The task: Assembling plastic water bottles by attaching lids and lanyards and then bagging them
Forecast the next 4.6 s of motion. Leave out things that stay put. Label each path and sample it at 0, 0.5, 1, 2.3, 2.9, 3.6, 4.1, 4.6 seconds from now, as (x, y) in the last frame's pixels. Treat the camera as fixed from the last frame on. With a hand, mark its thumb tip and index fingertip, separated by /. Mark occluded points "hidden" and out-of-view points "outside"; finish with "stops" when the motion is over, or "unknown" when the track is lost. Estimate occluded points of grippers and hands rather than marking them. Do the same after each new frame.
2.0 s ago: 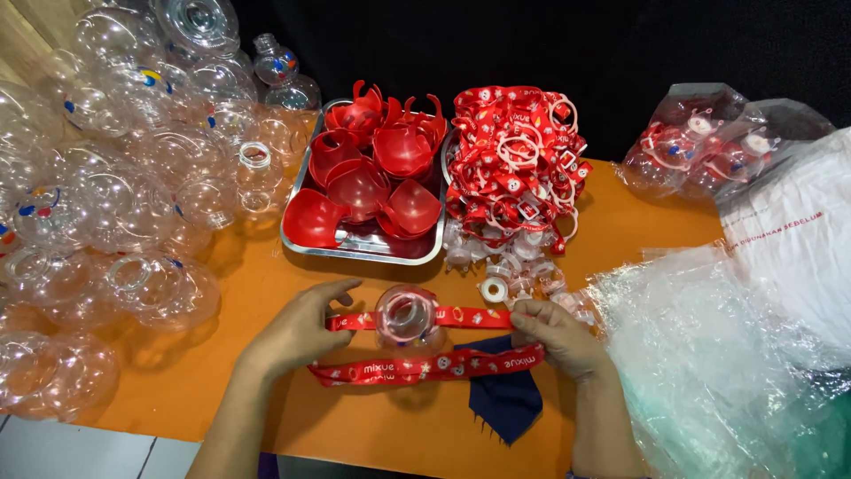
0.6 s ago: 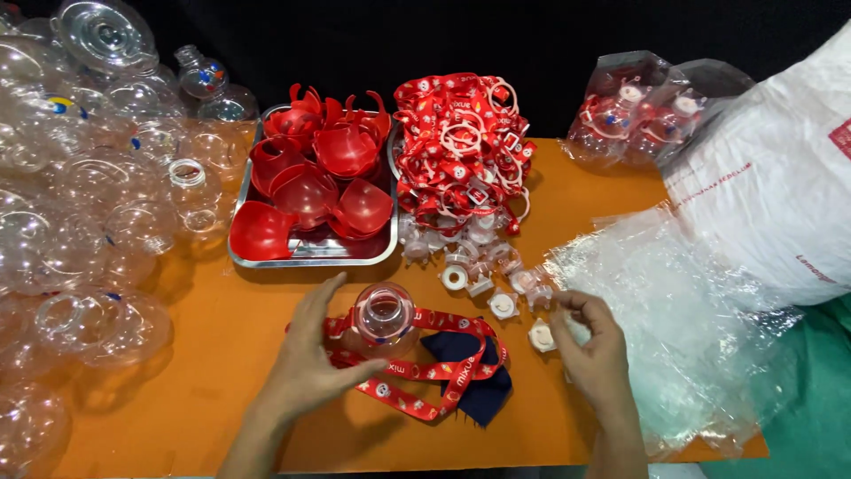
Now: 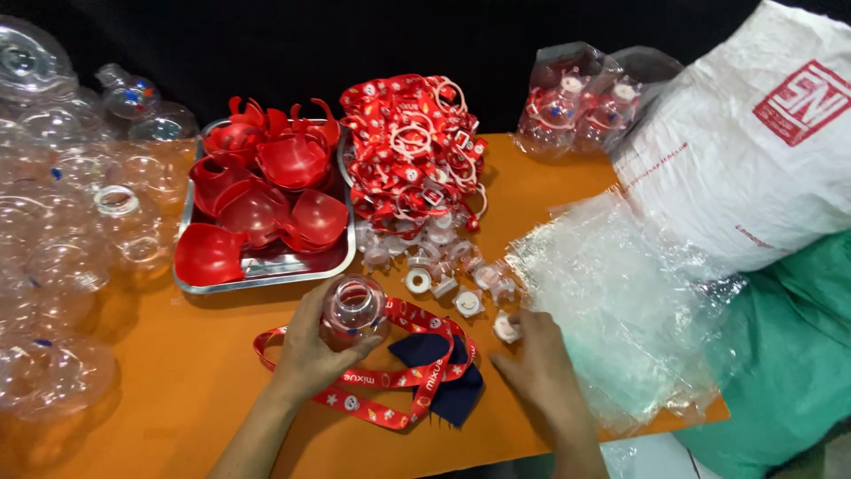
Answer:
white crown-shaped lid: (507, 327) (459, 311) (368, 300) (361, 306) (359, 306) (360, 305) (347, 311) (349, 302)
right hand: (491, 355)/(510, 322) (463, 318)/(457, 309) (374, 321)/(355, 275) (348, 331)/(366, 296) (346, 318)/(381, 306) (353, 328)/(358, 290) (350, 327)/(338, 295) (354, 326)/(326, 269)

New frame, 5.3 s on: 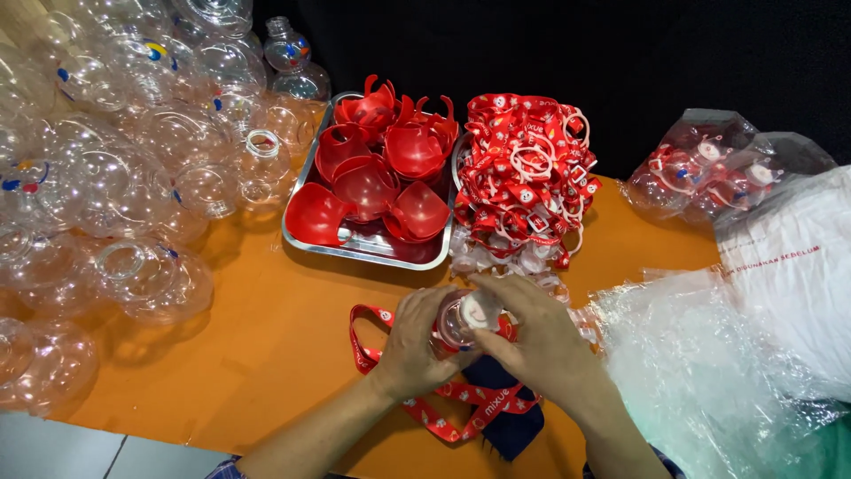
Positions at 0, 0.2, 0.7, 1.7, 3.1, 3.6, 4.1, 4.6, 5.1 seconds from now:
clear snowman bottle with red cape: (457, 325) (457, 323) (457, 325) (437, 332) (443, 323) (453, 321) (449, 325) (450, 326) (455, 327)
white crown-shaped lid: (477, 311) (478, 311) (478, 312) (494, 302) (469, 293) stops
white crown-shaped lid: hidden hidden hidden hidden (522, 306) (485, 297) (467, 303) (473, 307) (473, 309)
left hand: (482, 353)/(456, 291) (481, 352)/(456, 290) (481, 353)/(458, 292) (447, 361)/(438, 293) (454, 355)/(442, 289) (474, 351)/(459, 288) (468, 350)/(455, 287) (468, 353)/(456, 289) (475, 368)/(455, 290)
right hand: (471, 332)/(469, 275) (467, 332)/(477, 285) (457, 333)/(473, 276) (479, 318)/(483, 286) (523, 323)/(520, 305) (480, 319)/(491, 307) (468, 326)/(450, 269) (467, 331)/(471, 298) (450, 367)/(480, 272)

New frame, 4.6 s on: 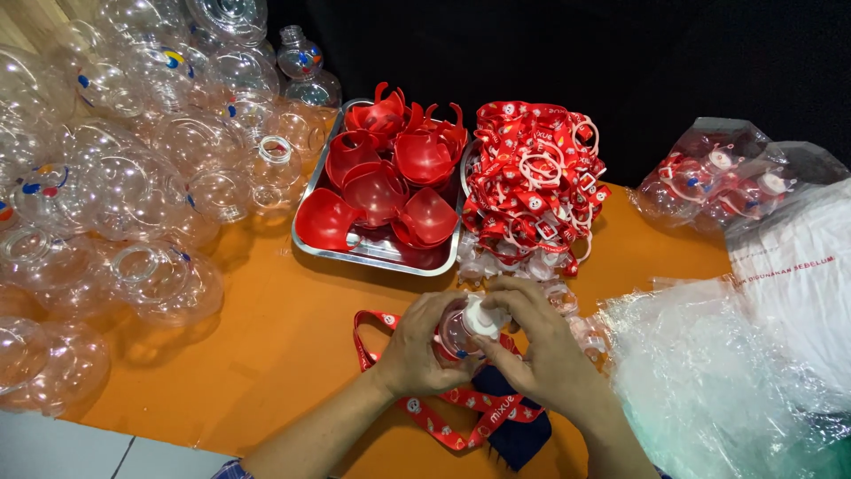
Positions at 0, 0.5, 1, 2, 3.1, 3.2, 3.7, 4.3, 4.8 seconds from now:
left hand: (477, 361)/(466, 297) (485, 377)/(465, 297) (479, 361)/(466, 298) (487, 367)/(469, 308) (483, 360)/(466, 305) stops
right hand: (478, 339)/(482, 306) (460, 375)/(491, 280) (456, 343)/(469, 275) (466, 341)/(470, 283) (472, 348)/(488, 298) (474, 350)/(494, 300) (470, 346)/(491, 310) (477, 345)/(491, 322) (474, 343)/(486, 326)

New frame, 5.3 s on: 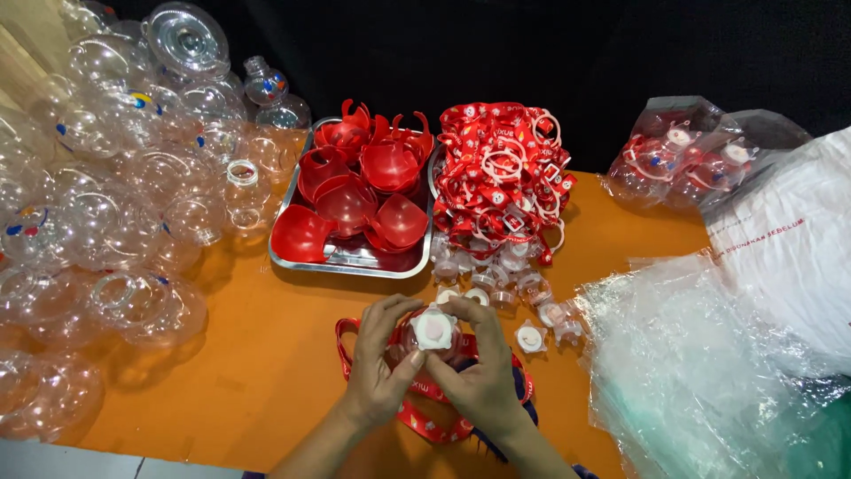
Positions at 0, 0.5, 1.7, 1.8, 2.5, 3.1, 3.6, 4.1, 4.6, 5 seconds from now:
clear snowman bottle with red cape: (429, 341) (430, 349) (436, 352) (439, 354) (420, 378) (417, 351) (408, 303) (413, 302) (421, 306) (424, 303)
red printed lanyard: (433, 404) (433, 404) (433, 404) (433, 404) (433, 404) (433, 404) (390, 406) (396, 393) (394, 384) (385, 347)
white crown-shaped lid: (433, 330) (416, 351) (420, 353) (423, 353) (415, 302) hidden hidden hidden hidden hidden
left hand: (419, 353)/(422, 305) (417, 360)/(426, 323) (431, 349)/(429, 319) (434, 349)/(434, 319) (423, 374)/(405, 322) (394, 350)/(394, 315) (346, 278)/(387, 295) (353, 326)/(371, 280) (316, 305)/(333, 270) (284, 298)/(299, 278)
right hand: (426, 349)/(447, 306) (404, 366)/(444, 316) (409, 360)/(443, 318) (415, 359)/(447, 320) (428, 450)/(456, 315) (453, 310)/(440, 355) (438, 276)/(430, 314) (445, 351)/(445, 324) (489, 320)/(493, 330) (523, 314)/(514, 321)

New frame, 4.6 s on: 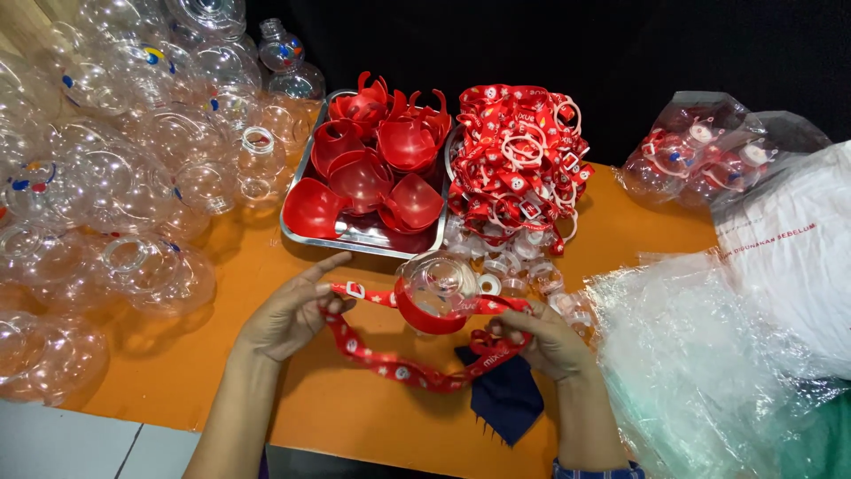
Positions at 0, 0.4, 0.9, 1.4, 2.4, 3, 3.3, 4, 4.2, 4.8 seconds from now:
red printed lanyard: (419, 374) (406, 334) (408, 339) (408, 352) (439, 357) (422, 358) (413, 351) (406, 355) stops
left hand: (329, 287)/(346, 253) (294, 278)/(308, 259) (304, 317)/(309, 280) (332, 310)/(340, 297) (370, 318)/(371, 313) (341, 302)/(343, 298) (315, 298)/(320, 280) (318, 290)/(310, 304) (325, 294)/(316, 304) (332, 302)/(327, 302)
right hand: (501, 312)/(505, 322) (533, 307)/(524, 313) (529, 324)/(526, 313) (509, 331)/(508, 306) (502, 344)/(520, 355) (479, 332)/(488, 317) (502, 323)/(500, 298) (483, 329)/(489, 330) (466, 330)/(470, 316) (462, 348)/(457, 327)

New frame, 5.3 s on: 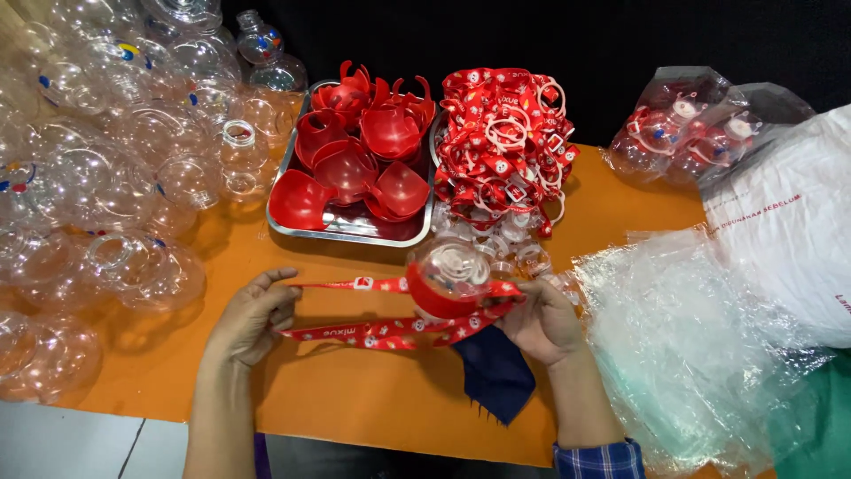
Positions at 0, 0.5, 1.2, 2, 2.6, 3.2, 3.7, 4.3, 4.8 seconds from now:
clear snowman bottle with red cape: (447, 281) (445, 266) (446, 262) (440, 267) (442, 271) (446, 288) (444, 287) (434, 290) (434, 290)
red printed lanyard: (392, 330) (398, 324) (403, 333) (399, 332) (401, 353) (402, 351) (403, 348) (408, 353) (414, 350)
white crown-shaped lid: hidden (434, 303) (437, 315) (438, 321) (438, 326) hidden hidden hidden hidden
left hand: (300, 292)/(296, 272) (290, 293)/(289, 275) (303, 304)/(303, 282) (282, 294)/(289, 279) (304, 320)/(310, 303) (299, 328)/(304, 309) (287, 330)/(284, 304) (357, 369)/(366, 334) (326, 366)/(340, 348)
right hand: (519, 286)/(510, 287) (518, 271)/(519, 288) (523, 290)/(524, 298) (544, 300)/(535, 286) (503, 329)/(506, 305) (522, 319)/(530, 303) (516, 330)/(522, 309) (492, 364)/(484, 334) (521, 339)/(513, 326)

